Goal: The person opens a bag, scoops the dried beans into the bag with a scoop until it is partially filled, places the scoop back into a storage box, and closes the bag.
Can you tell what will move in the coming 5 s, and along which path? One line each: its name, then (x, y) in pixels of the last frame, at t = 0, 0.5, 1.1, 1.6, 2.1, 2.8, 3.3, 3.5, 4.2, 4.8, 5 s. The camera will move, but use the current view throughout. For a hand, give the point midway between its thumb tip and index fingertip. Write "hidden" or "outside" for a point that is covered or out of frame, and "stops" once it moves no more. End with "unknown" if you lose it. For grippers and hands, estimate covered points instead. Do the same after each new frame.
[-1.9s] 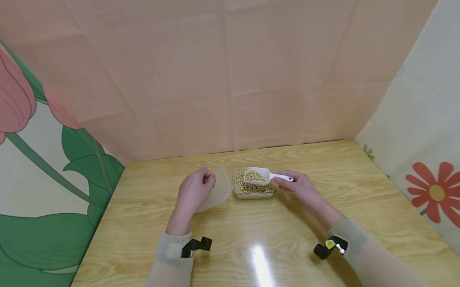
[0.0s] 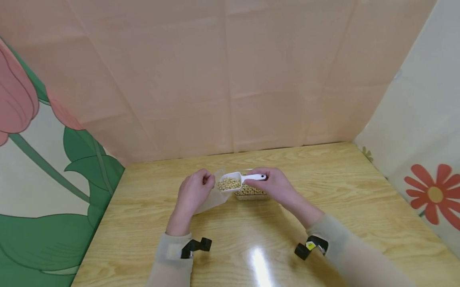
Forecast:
white plastic scoop: (238, 181) (236, 180) (235, 180) (246, 173) (266, 171) (278, 172) (278, 172) (277, 173) (272, 175) (268, 177) (268, 178)
right hand: (254, 180) (251, 179) (250, 179) (263, 175) (283, 171) (294, 172) (292, 171) (291, 171) (284, 173) (281, 176) (281, 177)

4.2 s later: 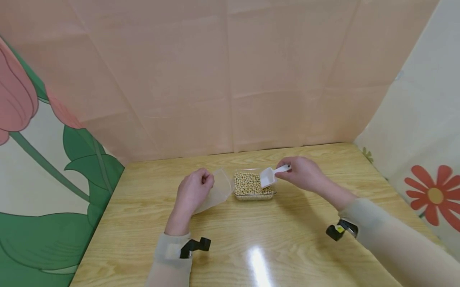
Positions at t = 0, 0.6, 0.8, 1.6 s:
white plastic scoop: (272, 175) (269, 177) (268, 178) (262, 180)
right hand: (285, 173) (281, 177) (282, 178) (274, 181)

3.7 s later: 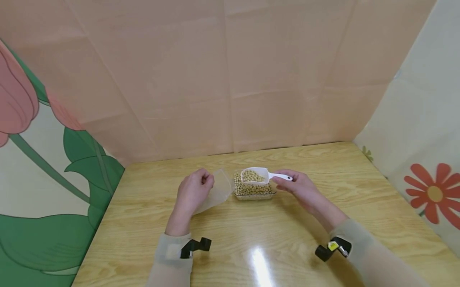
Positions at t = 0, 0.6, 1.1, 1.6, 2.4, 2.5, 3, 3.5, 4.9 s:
white plastic scoop: (262, 175) (251, 178) (241, 179) (237, 179) (236, 178) (237, 177) (259, 170) (266, 174) (263, 182)
right hand: (281, 177) (269, 179) (258, 179) (253, 179) (250, 177) (252, 176) (274, 171) (281, 174) (275, 182)

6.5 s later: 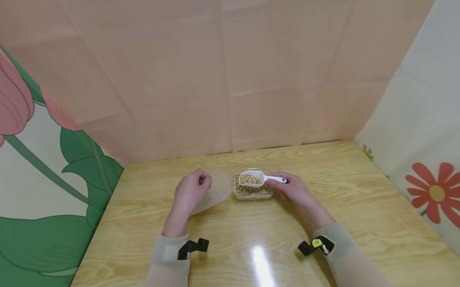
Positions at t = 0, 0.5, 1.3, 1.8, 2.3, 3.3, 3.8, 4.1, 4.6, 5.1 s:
white plastic scoop: (259, 179) (262, 175) (249, 177) (242, 180) (238, 180) (241, 176) (263, 171) (269, 172) stops
right hand: (276, 180) (280, 176) (267, 178) (258, 180) (252, 180) (257, 176) (279, 171) (285, 172) stops

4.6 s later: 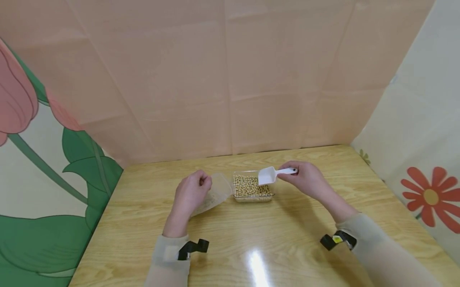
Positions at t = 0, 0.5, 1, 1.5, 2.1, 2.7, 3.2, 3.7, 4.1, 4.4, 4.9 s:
white plastic scoop: (273, 175) (272, 175) (267, 177) (264, 180) (258, 182) (258, 182) (260, 181) (261, 178) (258, 177) (253, 179) (242, 181)
right hand: (288, 174) (285, 173) (280, 175) (277, 178) (271, 182) (272, 182) (277, 182) (279, 179) (277, 178) (271, 180) (258, 182)

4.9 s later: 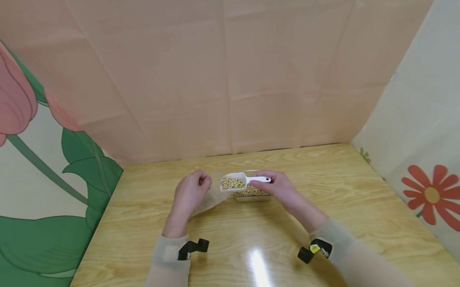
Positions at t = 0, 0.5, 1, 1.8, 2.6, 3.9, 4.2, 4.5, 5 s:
white plastic scoop: (242, 181) (236, 182) (232, 183) (250, 175) (273, 173) (268, 181) (267, 182) (264, 183) (259, 185)
right hand: (259, 181) (251, 183) (246, 182) (265, 176) (287, 172) (280, 179) (280, 180) (277, 183) (272, 184)

